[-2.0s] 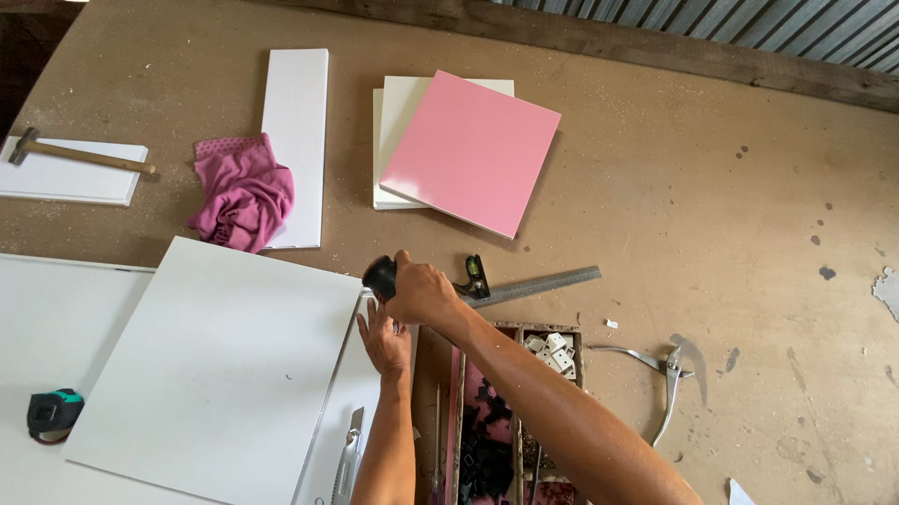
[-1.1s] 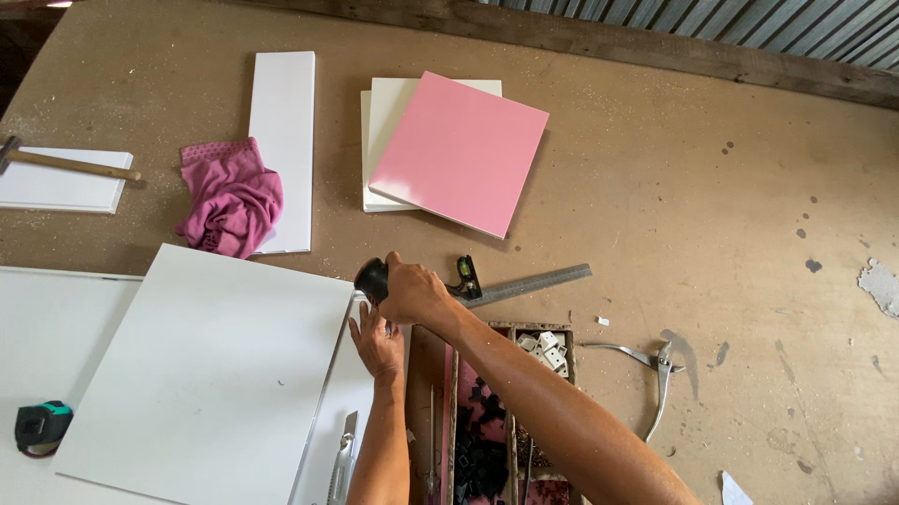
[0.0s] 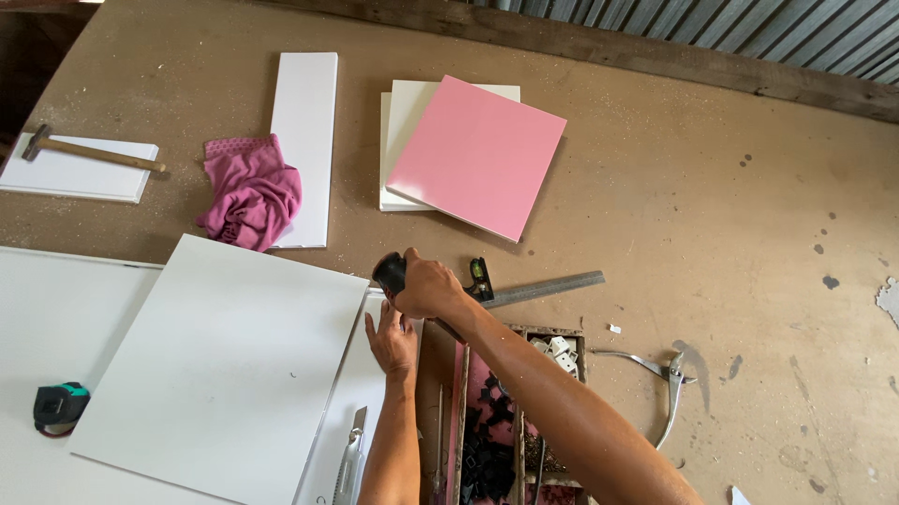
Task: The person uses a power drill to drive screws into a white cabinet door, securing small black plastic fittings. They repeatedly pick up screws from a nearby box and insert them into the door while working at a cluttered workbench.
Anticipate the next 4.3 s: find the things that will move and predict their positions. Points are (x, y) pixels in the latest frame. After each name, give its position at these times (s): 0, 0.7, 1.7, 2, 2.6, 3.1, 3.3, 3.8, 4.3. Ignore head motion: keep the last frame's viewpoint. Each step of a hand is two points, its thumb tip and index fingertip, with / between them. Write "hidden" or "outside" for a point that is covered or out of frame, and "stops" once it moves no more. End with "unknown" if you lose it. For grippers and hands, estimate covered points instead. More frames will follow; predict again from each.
red power drill: (392, 275) (400, 274) (630, 392) (682, 501) outside outside outside outside outside
small brass screw: hidden hidden hidden hidden hidden outside outside (480, 479) (433, 425)
left hand: (405, 318)/(402, 301) (409, 316)/(406, 308) (415, 319)/(400, 297) (527, 497)/outside outside outside outside (473, 475)/(478, 474) (425, 413)/(438, 422)
right hand: (405, 310)/(408, 268) (409, 310)/(414, 267) (665, 492)/(647, 418) unknown

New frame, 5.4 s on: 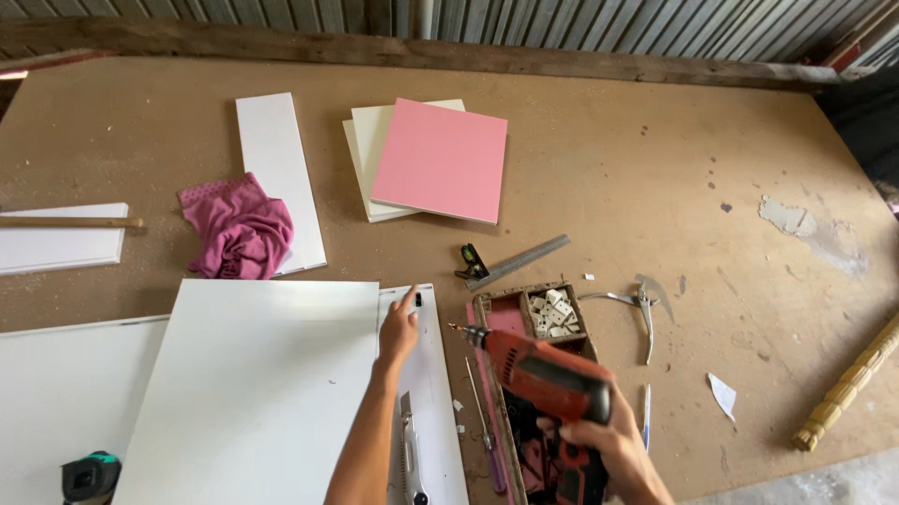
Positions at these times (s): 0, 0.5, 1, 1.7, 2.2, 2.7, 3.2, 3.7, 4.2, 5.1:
red power drill: (545, 379) (466, 283) (442, 276) (412, 276) (410, 279) (417, 273) (415, 277) (415, 277) (418, 274) (454, 276)
left hand: (413, 314)/(416, 285) (416, 305)/(428, 302) (422, 294)/(427, 293) (408, 301)/(409, 297) (406, 303)/(402, 297) (406, 303)/(407, 301) (406, 301)/(408, 299) (406, 302)/(410, 301) (410, 298)/(414, 302) (413, 295)/(421, 293)
right hand: (565, 436)/(568, 376) (462, 327)/(474, 276) (452, 315)/(458, 266) (416, 304)/(423, 269) (422, 306)/(424, 269) (428, 300)/(430, 265) (432, 301)/(428, 266) (431, 301)/(430, 265) (426, 302)/(431, 264) (461, 310)/(465, 263)

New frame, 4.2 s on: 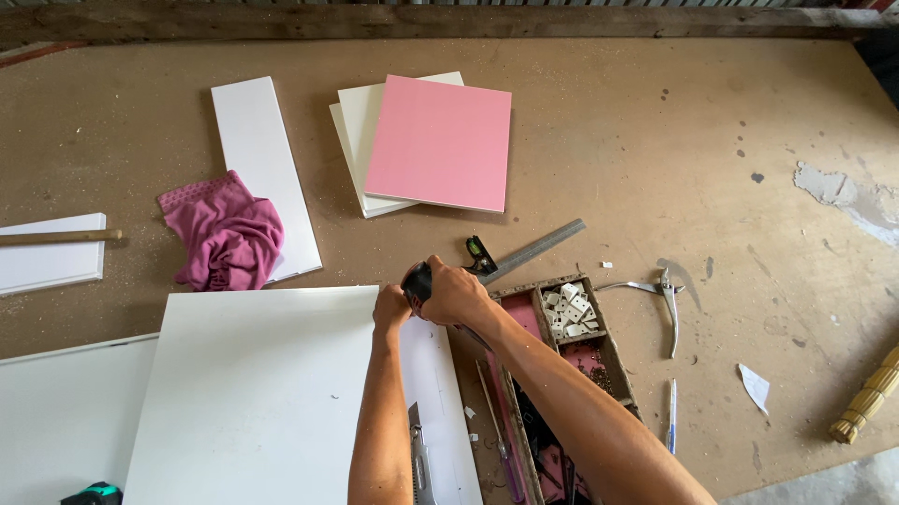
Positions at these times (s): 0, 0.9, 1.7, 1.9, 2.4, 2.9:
red power drill: (419, 283) (458, 290) (819, 465) (796, 457) (797, 479) (750, 479)
left hand: (413, 302)/(418, 306) (416, 299)/(424, 296) (616, 472)/(623, 476) (602, 473)/(620, 488) (637, 426)/(641, 420) (642, 427)/(638, 425)
right hand: (429, 316)/(433, 270) (467, 330)/(470, 274) outside/(780, 471) outside/(758, 474) outside/(814, 480) outside/(757, 482)

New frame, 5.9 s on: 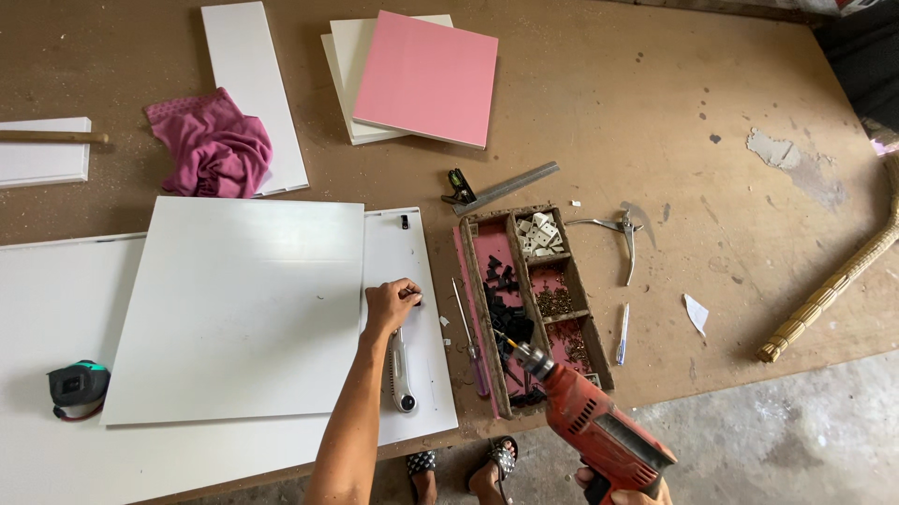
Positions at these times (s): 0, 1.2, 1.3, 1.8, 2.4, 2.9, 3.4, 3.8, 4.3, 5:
red power drill: (601, 428) (553, 384) (551, 383) (509, 327) (462, 297) (459, 293) (457, 293) (454, 291) (448, 288) (439, 289)
small brass screw: (497, 334) (449, 312) (447, 314) (434, 306) hidden hidden hidden hidden hidden hidden
right hand: (619, 489)/(621, 436) (571, 447)/(572, 397) (570, 446)/(572, 395) (528, 381)/(524, 325) (473, 342)/(478, 278) (467, 337)/(475, 277) (464, 334)/(473, 276) (464, 334)/(469, 277) (470, 325)/(461, 267) (456, 312)/(447, 269)

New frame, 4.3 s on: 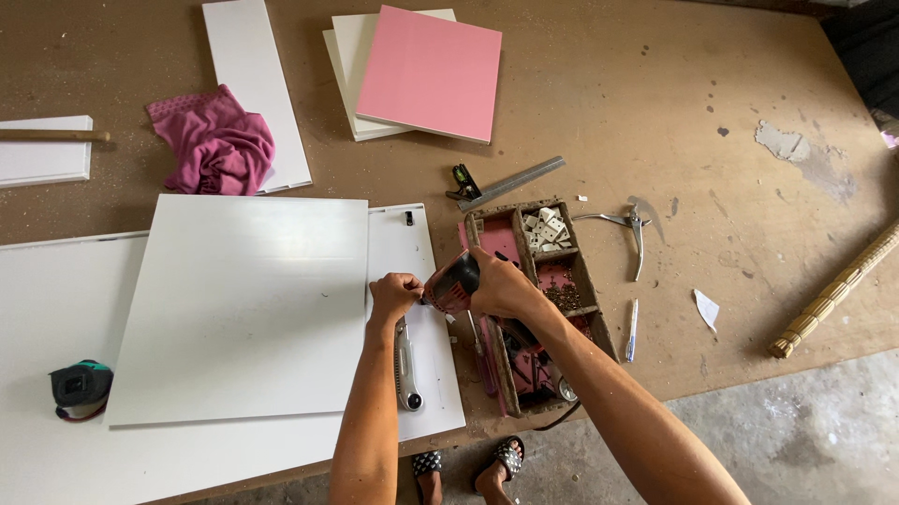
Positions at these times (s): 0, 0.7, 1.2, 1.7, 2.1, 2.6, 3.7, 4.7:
red power drill: (454, 283) (445, 285) (435, 285) stops
right hand: (476, 321)/(466, 263) (462, 308)/(452, 265) (453, 312)/(445, 266) (451, 311)/(443, 264) (449, 309)/(440, 268) (447, 310)/(445, 270) (454, 308)/(446, 260) (457, 312)/(437, 269)

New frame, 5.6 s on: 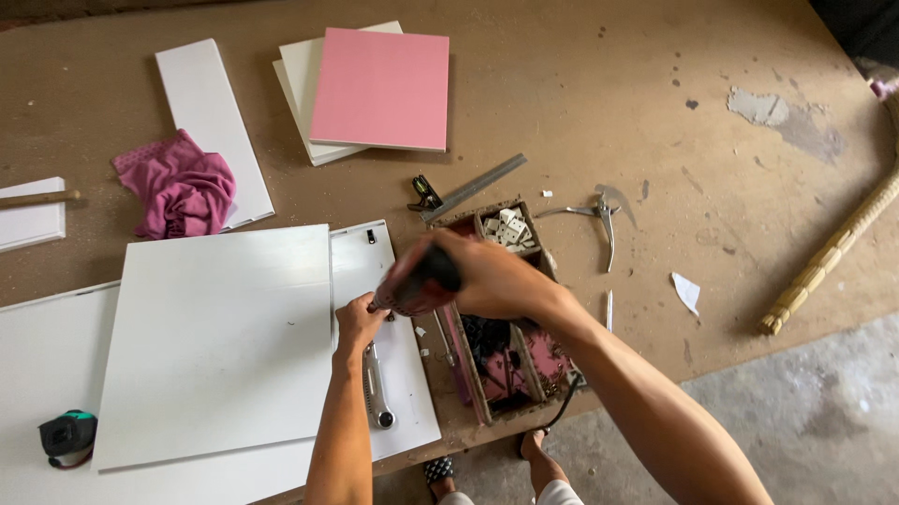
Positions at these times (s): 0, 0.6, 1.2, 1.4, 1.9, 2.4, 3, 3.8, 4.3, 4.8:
red power drill: (424, 278) (734, 319) (754, 313) (762, 307) (712, 291) (682, 299) (609, 350) (515, 435) (425, 293) (405, 285)
small brass screw: hidden hidden hidden hidden hidden (527, 317) (474, 322) (404, 372) (374, 308) hidden
left hand: (390, 315)/(383, 315) (390, 316)/(382, 317) (389, 317)/(377, 318) (399, 315)/(371, 315) (550, 381)/(543, 393) (528, 326)/(533, 321) (462, 325)/(480, 316) (409, 367)/(391, 351) (407, 354)/(384, 314) (408, 354)/(390, 322)
right hand: (447, 309)/(424, 254) (751, 360)/(746, 323) (775, 354)/(776, 324) (789, 351)/(785, 313) (744, 330)/(725, 301) (723, 339)/(701, 290) (645, 402)/(642, 349) (528, 499)/(547, 437) (426, 338)/(445, 285) (414, 321)/(424, 262)

